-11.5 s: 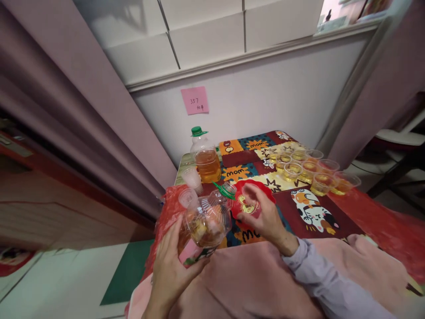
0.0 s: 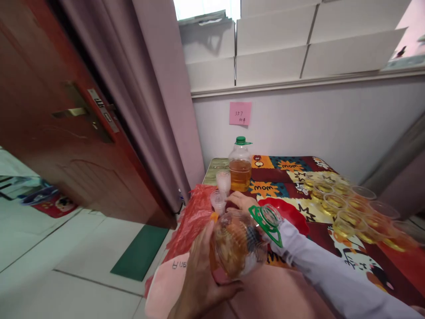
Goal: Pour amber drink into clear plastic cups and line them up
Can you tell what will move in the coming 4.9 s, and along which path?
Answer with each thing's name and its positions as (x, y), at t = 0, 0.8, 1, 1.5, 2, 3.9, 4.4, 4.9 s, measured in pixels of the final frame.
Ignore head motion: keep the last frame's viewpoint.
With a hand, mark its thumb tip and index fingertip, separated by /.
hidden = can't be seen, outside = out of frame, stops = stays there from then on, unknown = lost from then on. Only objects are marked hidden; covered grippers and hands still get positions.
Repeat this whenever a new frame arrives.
open plastic bottle with green handle and pink label: (238, 243) (248, 250) (248, 250) (232, 235) (234, 231) (238, 235) (242, 233) (233, 234)
clear plastic cup: hidden (219, 199) (220, 197) (281, 211) (284, 213) (291, 207) stops
left hand: (237, 283)/(210, 224) (246, 296)/(214, 228) (245, 297)/(215, 228) (234, 266)/(211, 215) (235, 257)/(212, 210) (213, 244)/(203, 234) unknown

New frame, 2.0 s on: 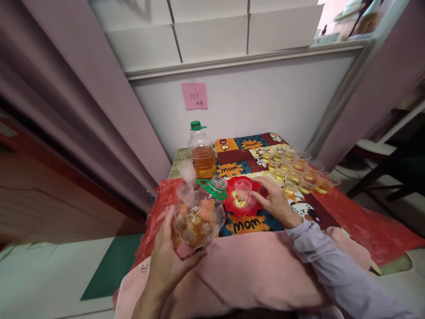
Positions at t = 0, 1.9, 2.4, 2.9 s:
left hand: (201, 244)/(171, 207) (179, 239)/(171, 233) unknown
right hand: (250, 191)/(248, 182) (231, 195)/(220, 187) (233, 193)/(222, 187) (234, 189)/(219, 188)

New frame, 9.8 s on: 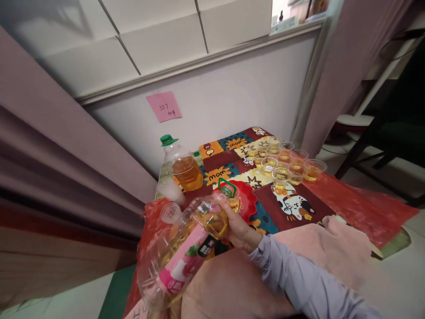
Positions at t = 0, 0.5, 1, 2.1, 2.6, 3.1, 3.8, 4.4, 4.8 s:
open plastic bottle with green handle and pink label: (185, 248) (184, 259) (174, 262) hidden hidden (174, 260) (182, 275) (179, 274) (180, 271)
clear plastic cup: (232, 196) (232, 196) (232, 196) (250, 193) (334, 179) (331, 182) (331, 187) stops
right hand: (218, 195)/(205, 209) (208, 213)/(204, 207) (182, 275)/(182, 225) (244, 194)/(250, 183) (325, 179)/(342, 171) (323, 179)/(343, 169) (190, 219)/(188, 221) (174, 224)/(177, 228) (176, 221)/(176, 226)

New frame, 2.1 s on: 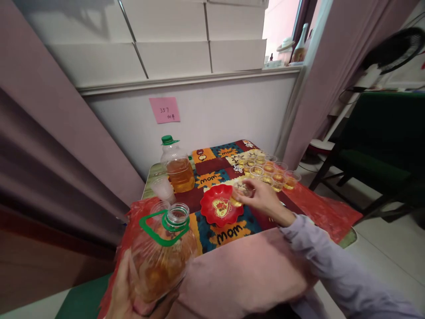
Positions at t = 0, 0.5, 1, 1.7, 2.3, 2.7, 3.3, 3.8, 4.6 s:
open plastic bottle with green handle and pink label: hidden hidden (163, 255) (173, 266) (171, 263) (171, 262) (169, 265) (169, 255) (175, 246)
clear plastic cup: (239, 194) (306, 189) (304, 191) stops
clear plastic cup: hidden hidden hidden (159, 218) (162, 215) (162, 214) (158, 207) (219, 197) (221, 198)
right hand: (235, 194)/(240, 186) (300, 187)/(312, 182) (298, 188)/(313, 181) (183, 216)/(180, 218) (163, 224)/(165, 228) (166, 220)/(165, 225) (163, 211)/(161, 214) (222, 197)/(221, 200) (225, 199)/(223, 189)

